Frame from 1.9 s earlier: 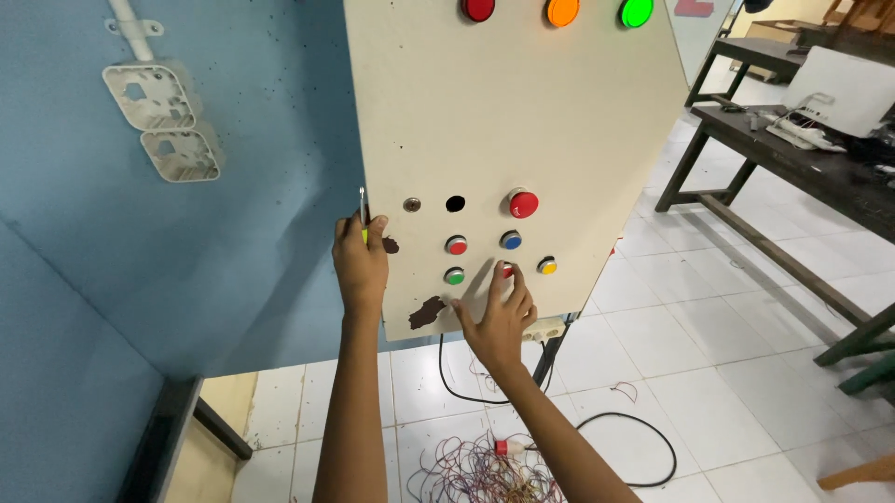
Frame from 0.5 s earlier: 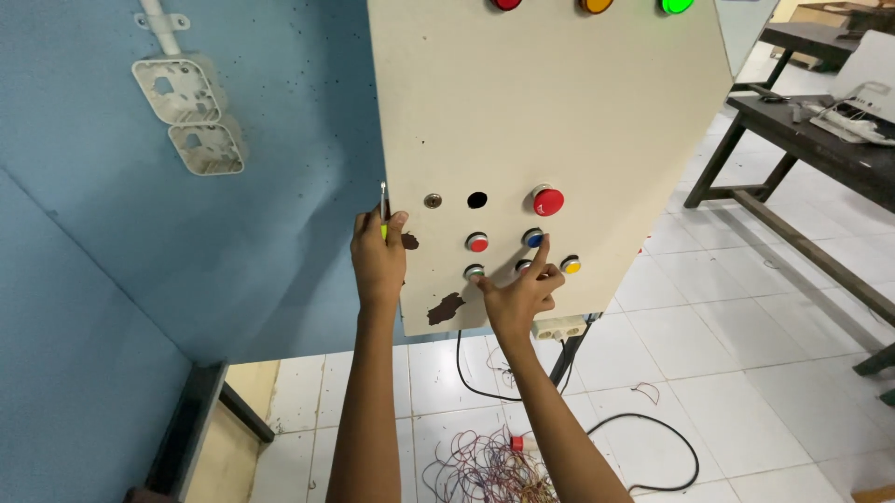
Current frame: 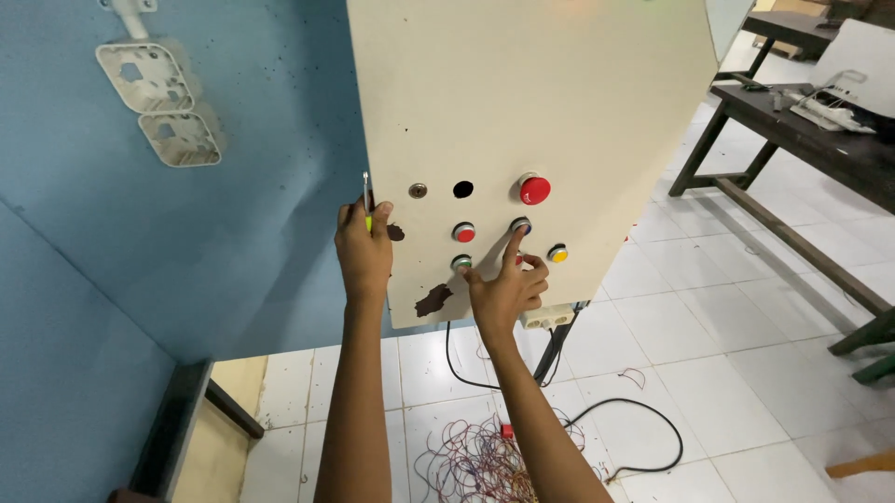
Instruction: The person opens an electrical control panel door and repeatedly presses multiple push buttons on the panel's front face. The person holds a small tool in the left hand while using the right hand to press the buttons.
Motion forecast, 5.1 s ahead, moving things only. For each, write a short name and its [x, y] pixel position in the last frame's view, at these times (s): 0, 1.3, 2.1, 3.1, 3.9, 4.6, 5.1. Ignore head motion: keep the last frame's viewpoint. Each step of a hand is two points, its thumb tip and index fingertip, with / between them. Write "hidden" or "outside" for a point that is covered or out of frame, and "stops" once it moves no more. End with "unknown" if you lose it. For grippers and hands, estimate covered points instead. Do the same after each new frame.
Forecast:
right hand: [459, 271]/[522, 228] [465, 270]/[536, 232] [493, 251]/[546, 222] [487, 244]/[543, 206] [460, 266]/[524, 233] [462, 294]/[510, 258] [468, 268]/[535, 233]

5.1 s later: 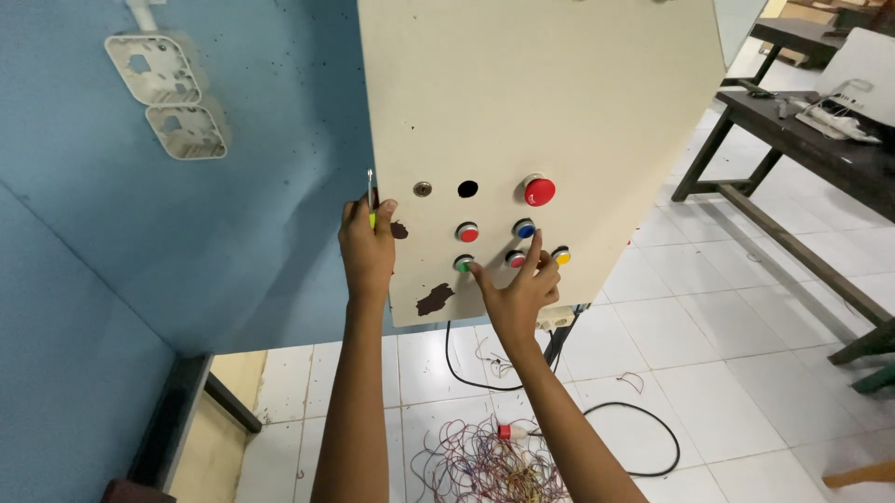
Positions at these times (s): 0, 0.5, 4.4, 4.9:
small yellow-green screwdriver: [371, 204] [372, 204] [397, 364] [381, 264]
left hand: [392, 201]/[378, 197] [392, 198]/[377, 195] [430, 350]/[393, 330] [425, 248]/[380, 235]

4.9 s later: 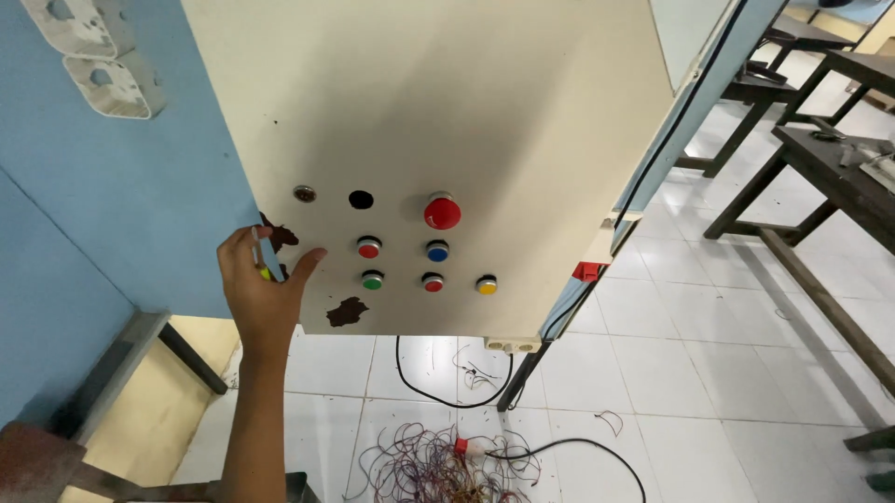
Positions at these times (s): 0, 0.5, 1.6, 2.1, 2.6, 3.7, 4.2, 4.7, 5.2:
small yellow-green screwdriver: [260, 260] [254, 239] [255, 238] [256, 244] [250, 250] [254, 251] [259, 245] stops
left hand: [320, 250]/[265, 228] [300, 226]/[275, 213] [304, 221]/[290, 233] [300, 232]/[286, 219] [299, 225]/[282, 242] [302, 232]/[289, 237] [304, 225]/[291, 228] [304, 222]/[291, 229] [302, 219]/[291, 221]

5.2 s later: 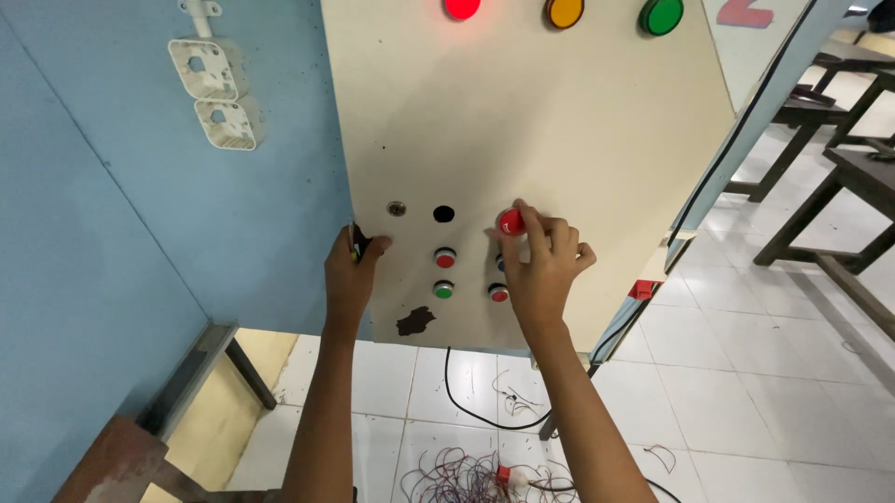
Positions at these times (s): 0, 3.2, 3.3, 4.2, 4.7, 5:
small yellow-green screwdriver: [352, 247] [356, 288] [359, 290] [357, 287] [357, 294] [356, 300]
left hand: [390, 228]/[378, 231] [389, 270]/[352, 253] [393, 274]/[364, 256] [395, 269]/[357, 257] [396, 275]/[359, 260] [394, 284]/[365, 266]

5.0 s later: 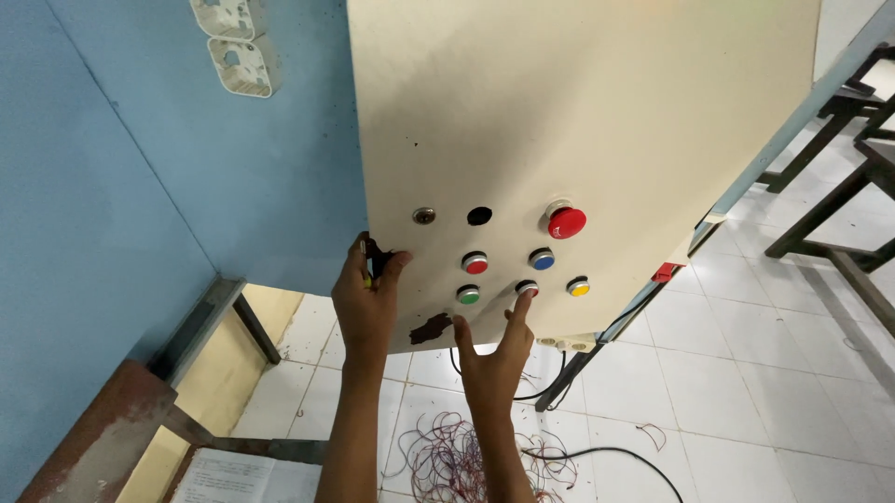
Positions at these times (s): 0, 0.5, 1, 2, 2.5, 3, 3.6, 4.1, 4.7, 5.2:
right hand: [460, 321]/[532, 290] [501, 324]/[548, 294] [467, 302]/[553, 270] [549, 234]/[576, 217] [540, 236]/[580, 231] [536, 227]/[581, 234] [467, 307]/[538, 265] [471, 300]/[538, 264] [463, 325]/[521, 297] [470, 324]/[527, 294]

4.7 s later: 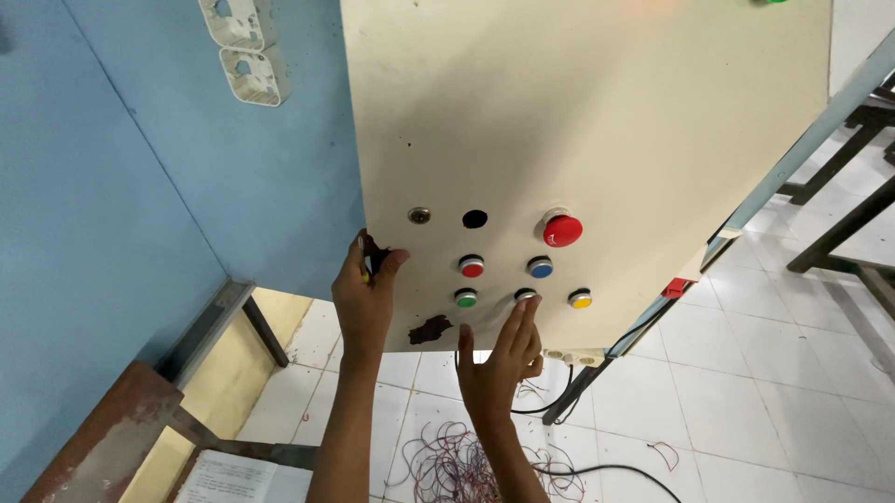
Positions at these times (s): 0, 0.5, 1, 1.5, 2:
right hand: [463, 328]/[521, 301] [470, 327]/[527, 298] [461, 308]/[538, 275] [465, 299]/[545, 271] [491, 291]/[564, 264]

